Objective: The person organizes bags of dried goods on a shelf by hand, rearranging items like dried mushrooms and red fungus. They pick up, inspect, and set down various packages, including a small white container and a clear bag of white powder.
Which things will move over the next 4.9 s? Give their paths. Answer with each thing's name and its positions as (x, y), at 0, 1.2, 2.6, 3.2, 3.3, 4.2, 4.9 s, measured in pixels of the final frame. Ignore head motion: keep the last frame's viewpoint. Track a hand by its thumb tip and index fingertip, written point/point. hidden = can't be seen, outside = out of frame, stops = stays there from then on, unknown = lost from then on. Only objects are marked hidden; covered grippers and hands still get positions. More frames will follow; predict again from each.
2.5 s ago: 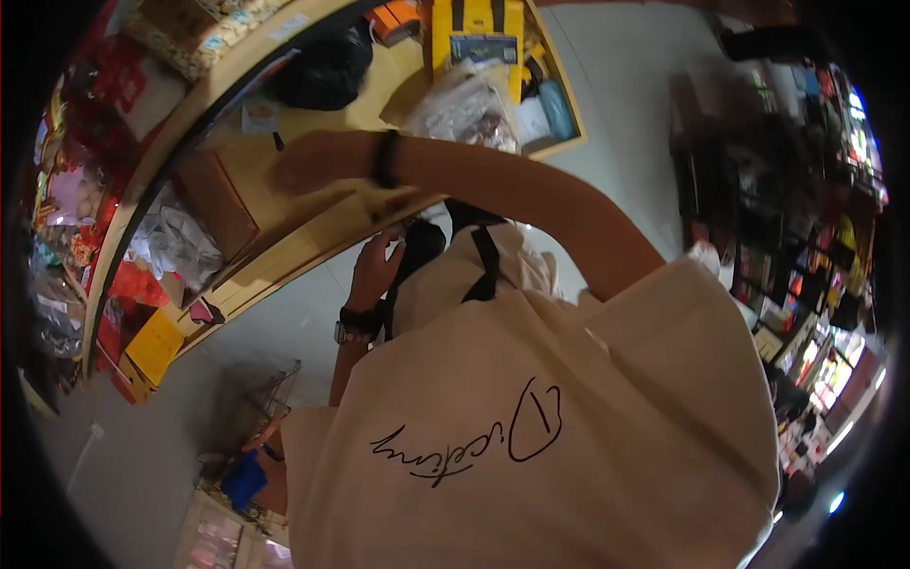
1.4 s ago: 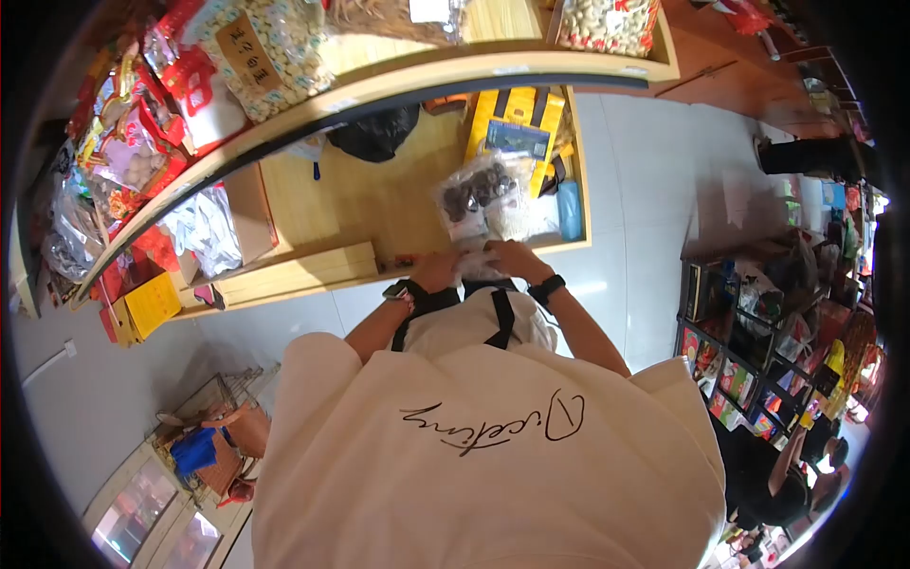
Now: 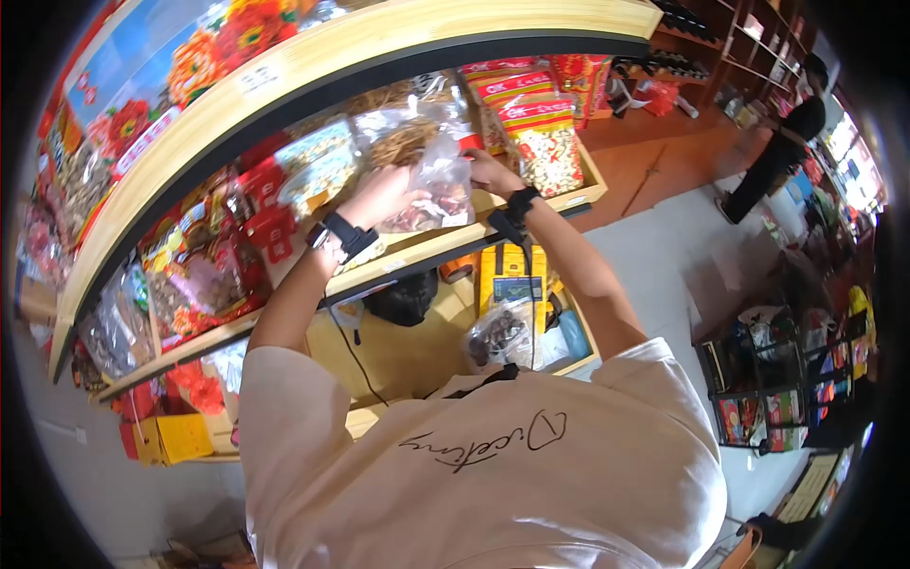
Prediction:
clear bag of reddish dried goods: (431, 192) (413, 177) (409, 160) (409, 160) (409, 160) hidden hidden
clear bag of dark dried goods: (500, 336) (500, 336) (415, 231) (417, 207) (422, 208) (425, 201) (430, 197)
left hand: (426, 197)/(418, 183) (412, 213)/(414, 185) (414, 211)/(413, 180) (405, 218)/(400, 185) (414, 230)/(406, 195) (422, 227)/(407, 193) (425, 231)/(406, 155)
right hand: (453, 166)/(448, 159) (442, 214)/(437, 203) (449, 237)/(428, 198) (434, 222)/(414, 190) (439, 225)/(420, 195) (428, 177)/(420, 163) (449, 217)/(440, 155)

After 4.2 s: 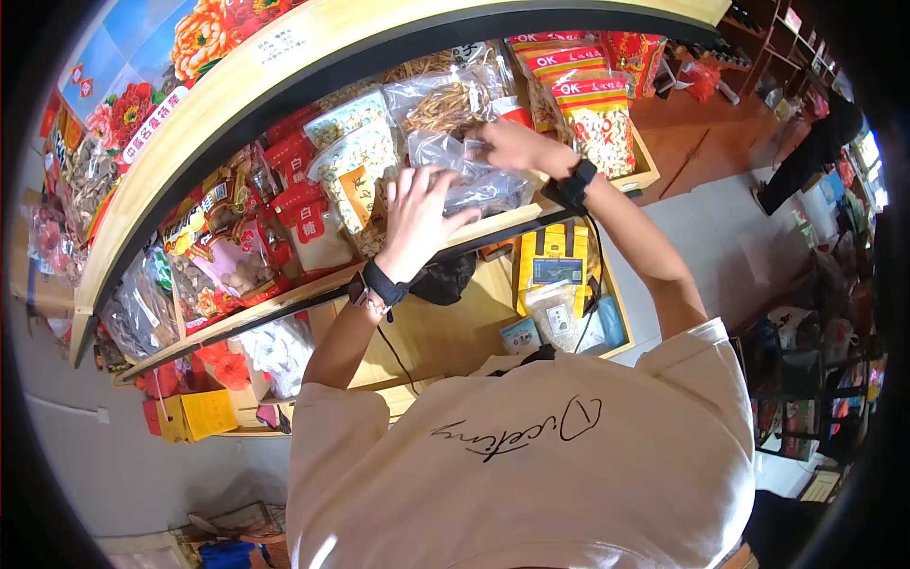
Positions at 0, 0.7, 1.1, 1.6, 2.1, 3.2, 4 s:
clear labeled bag of white grains: (555, 316) (555, 316) (555, 316) (555, 316) (555, 316) (554, 316) (573, 285)
small blue and white powder packet: (520, 337) (520, 337) (520, 337) (520, 337) (520, 337) (528, 338) (541, 348)
left hand: (470, 210)/(454, 173) (473, 214)/(452, 130) (472, 188)/(457, 113) (437, 134)/(427, 101) (440, 152)/(425, 100) (532, 362)/(528, 357) (548, 329)/(531, 314)
right hand: (475, 154)/(465, 138) (500, 200)/(491, 132) (481, 158)/(473, 107) (466, 121)/(469, 86) (473, 130)/(481, 118) (556, 341)/(575, 329) (591, 316)/(588, 288)

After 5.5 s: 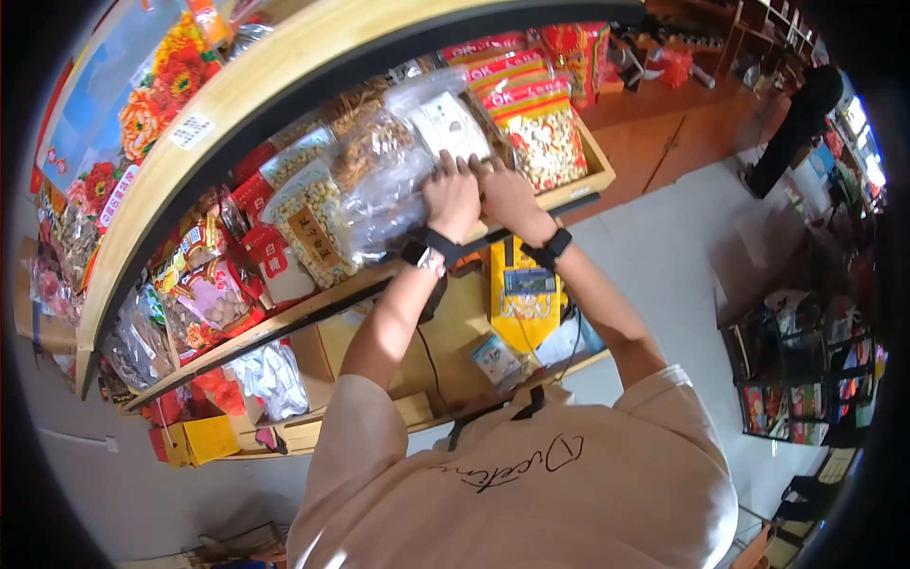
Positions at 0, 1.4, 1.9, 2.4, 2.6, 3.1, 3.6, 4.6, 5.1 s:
small blue and white powder packet: (496, 360) (489, 358) (498, 344) (511, 336) (505, 275) (492, 183) (473, 181) (477, 190) (477, 190)
left hand: (462, 186)/(456, 158) (489, 358)/(487, 361) (497, 348)/(493, 341) (509, 336)/(497, 311) (501, 276)/(482, 252) (475, 184)/(454, 175) (462, 188)/(444, 181) (470, 306)/(463, 295) (520, 390)/(508, 373)
right hand: (484, 194)/(474, 158) (492, 365)/(502, 353) (529, 327)/(510, 328) (530, 317)/(515, 307) (528, 286)/(512, 245) (497, 193)/(516, 161) (490, 207)/(500, 151) (534, 322)/(536, 305) (523, 381)/(527, 372)

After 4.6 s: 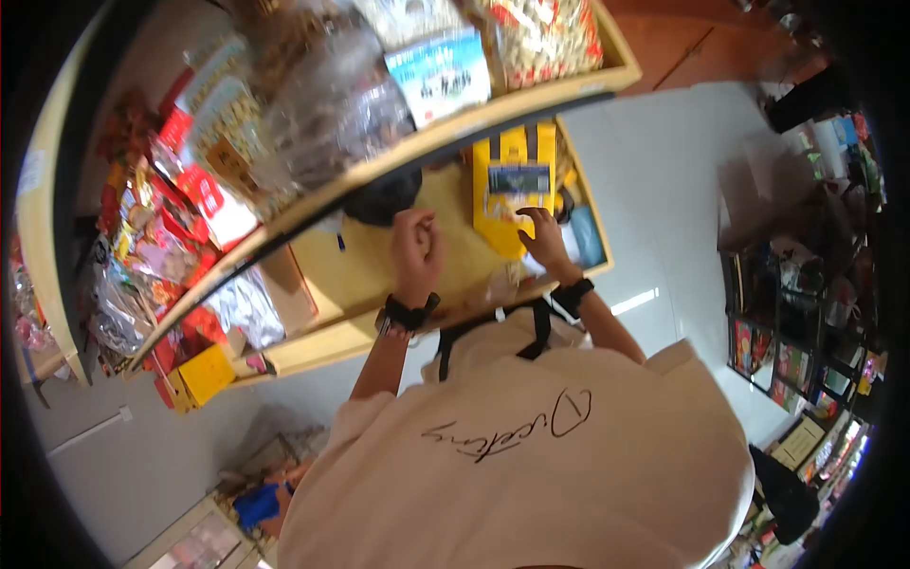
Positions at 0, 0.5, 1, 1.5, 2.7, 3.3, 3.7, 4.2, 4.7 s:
small clear bag of nuts: (502, 286) (501, 285) (481, 306) (385, 309) (337, 130) (353, 125) (348, 135) (344, 145) (357, 128)
left hand: (439, 228)/(429, 213) (505, 303)/(493, 281) (466, 317)/(472, 286) (371, 309)/(369, 284) (308, 136)/(300, 113) (336, 165)/(315, 132) (300, 174)/(288, 164) (327, 172)/(297, 134) (322, 123)/(291, 92)
right hand: (522, 234)/(526, 213) (510, 290)/(515, 279) (494, 279)/(484, 279) (408, 309)/(404, 293) (347, 125)/(339, 101) (368, 142)/(348, 113) (387, 124)/(363, 111) (338, 192)/(304, 165) (333, 130)/(329, 76)

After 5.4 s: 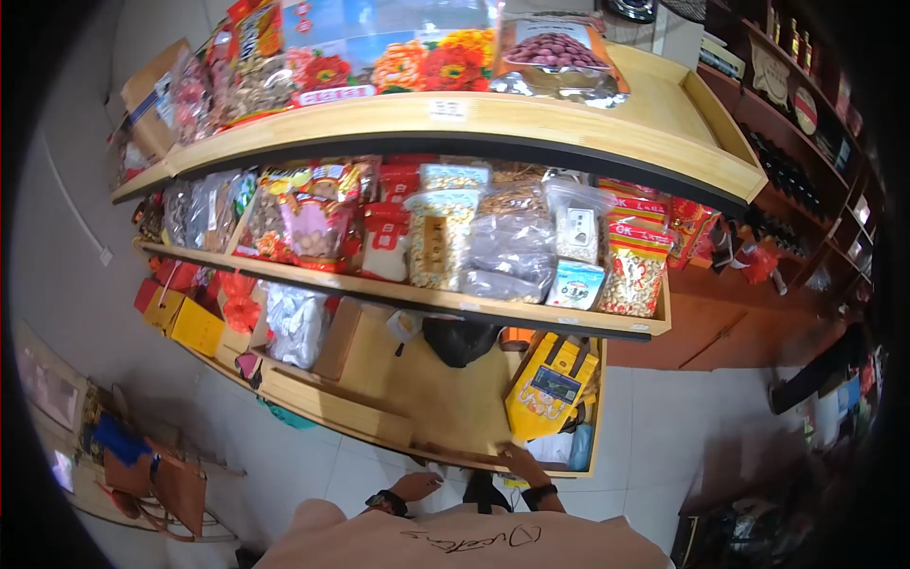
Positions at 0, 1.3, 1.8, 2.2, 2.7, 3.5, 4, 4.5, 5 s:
left hand: (438, 486)/(440, 480) (319, 550)/(326, 547) (255, 481)/(262, 480) (240, 498)/(245, 499) (194, 448)/(199, 448) (141, 319)/(144, 316) (161, 323)/(165, 321) (136, 271)/(138, 268) (112, 172)/(112, 164)
right hand: (499, 453)/(501, 447) (418, 518)/(420, 516) (330, 452)/(338, 453) (307, 448)/(316, 448) (189, 413)/(195, 411) (141, 318)/(146, 316) (153, 324)/(158, 320) (132, 283)/(141, 279) (116, 178)/(120, 159)

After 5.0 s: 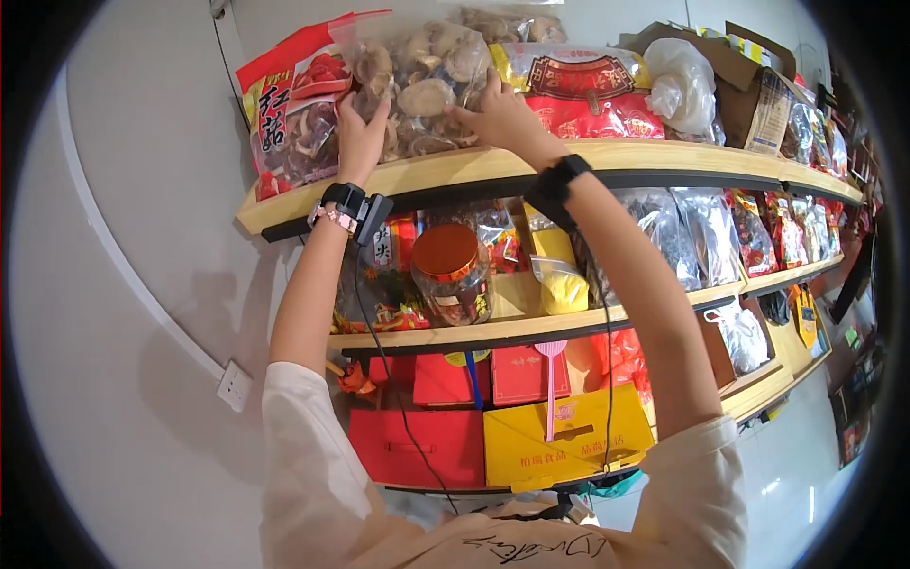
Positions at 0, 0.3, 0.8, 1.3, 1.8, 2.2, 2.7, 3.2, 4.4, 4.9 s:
large clear bag of dried mushrooms: (422, 88) (422, 87) (419, 84) (414, 90) (414, 94) (415, 94) (411, 146) (460, 409) (427, 433) (427, 434)
left hand: (387, 104)/(355, 92) (396, 111)/(346, 99) (403, 118)/(353, 107) (402, 117)/(355, 109) (403, 119)/(356, 110) (402, 122)/(354, 112) (389, 224)/(306, 177) (438, 452)/(413, 426) (401, 444)/(386, 441) (400, 443)/(384, 441)
right hand: (445, 117)/(479, 72) (440, 110)/(500, 76) (440, 112)/(495, 95) (444, 112)/(482, 94) (449, 108)/(486, 94) (454, 120)/(482, 96) (484, 214)/(523, 162) (501, 443)/(519, 424) (435, 420)/(468, 401) (437, 421)/(461, 414)

